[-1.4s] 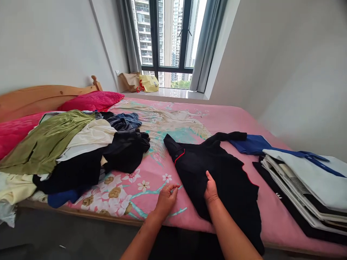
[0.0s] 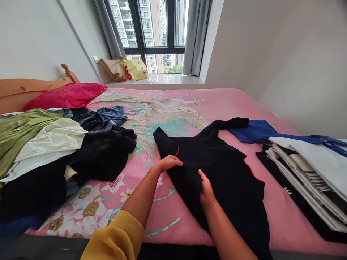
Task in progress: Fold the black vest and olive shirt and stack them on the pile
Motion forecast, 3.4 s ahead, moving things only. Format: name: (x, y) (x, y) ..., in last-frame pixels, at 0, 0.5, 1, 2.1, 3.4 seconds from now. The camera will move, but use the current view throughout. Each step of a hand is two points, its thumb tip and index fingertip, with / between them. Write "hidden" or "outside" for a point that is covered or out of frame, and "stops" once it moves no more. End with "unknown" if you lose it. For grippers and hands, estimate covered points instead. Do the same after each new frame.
black long-sleeved top with red trim: (217, 177) (215, 178) (217, 177) (224, 175) (220, 176)
left hand: (183, 163)/(182, 167) (179, 171)/(182, 174) (200, 186)/(190, 178) (179, 156)/(184, 155) (171, 164)/(172, 172)
right hand: (197, 169)/(189, 168) (198, 169)/(188, 168) (199, 169)/(190, 168) (197, 173)/(190, 172) (185, 176)/(183, 172)

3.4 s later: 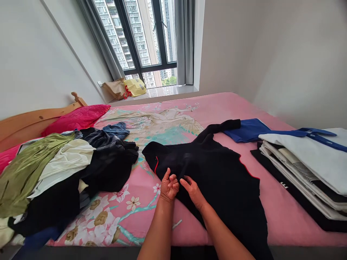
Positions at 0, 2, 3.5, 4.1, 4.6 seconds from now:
black long-sleeved top with red trim: (211, 177) (190, 185) (190, 186) (196, 185) (194, 186)
right hand: (183, 180)/(181, 177) (158, 190)/(155, 187) (161, 200)/(163, 198) (168, 213)/(173, 212) (149, 207)/(148, 207)

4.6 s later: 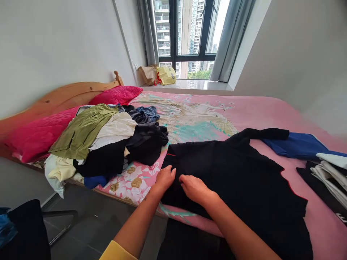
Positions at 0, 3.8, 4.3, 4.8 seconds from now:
black long-sleeved top with red trim: (232, 178) (224, 174) (225, 167) (224, 167)
left hand: (175, 170)/(174, 171) (175, 136)/(173, 138) (176, 135)/(175, 138) (172, 135)/(172, 139)
right hand: (184, 183)/(181, 183) (213, 153)/(211, 150) (170, 176)/(164, 167) (158, 178)/(157, 178)

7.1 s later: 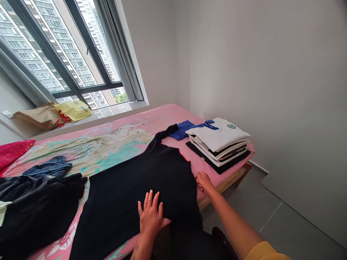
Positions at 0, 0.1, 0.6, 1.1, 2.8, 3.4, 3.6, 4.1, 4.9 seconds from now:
black long-sleeved top with red trim: (144, 186) (144, 185) (145, 186) (145, 186) hidden (152, 185) stops
left hand: (159, 202)/(158, 191) (159, 203)/(158, 192) (158, 204)/(158, 193) (157, 206)/(157, 194) (133, 199)/(129, 188) (133, 198)/(129, 188) (134, 198)/(129, 188) (143, 186)/(139, 180) (98, 235)/(94, 221)
right hand: (194, 172)/(193, 177) (195, 173)/(194, 178) (185, 171)/(192, 165) (165, 179)/(162, 172) unknown

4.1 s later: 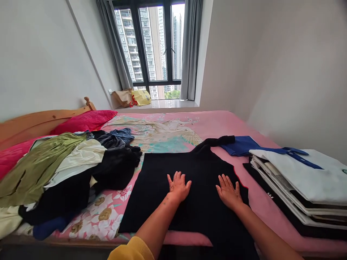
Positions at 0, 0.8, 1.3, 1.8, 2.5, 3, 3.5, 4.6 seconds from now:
left hand: (191, 183)/(186, 175) (147, 201)/(145, 188) (134, 243)/(139, 224) (159, 236)/(161, 215) (131, 231)/(134, 218) (126, 228)/(131, 218) (128, 213)/(130, 207) (138, 193)/(139, 189)
right hand: (218, 186)/(220, 177) (219, 186)/(220, 177) outside outside outside outside outside/(291, 248) (247, 202)/(245, 201)

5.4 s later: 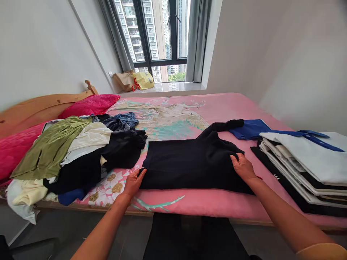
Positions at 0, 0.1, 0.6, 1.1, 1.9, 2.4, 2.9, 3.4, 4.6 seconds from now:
left hand: (146, 170)/(147, 172) (147, 170)/(147, 169) (152, 172)/(150, 169) (157, 172)/(158, 163) (166, 190)/(170, 178) (173, 187)/(173, 175) (175, 184)/(174, 174) (175, 185)/(175, 174) (199, 170)/(198, 165)
right hand: (231, 156)/(233, 156) (230, 158)/(232, 158) (225, 155)/(229, 160) (221, 158)/(222, 151) (207, 196)/(205, 182) (231, 192)/(235, 178) (254, 177)/(255, 178) (253, 175)/(250, 172) (257, 181)/(255, 183)

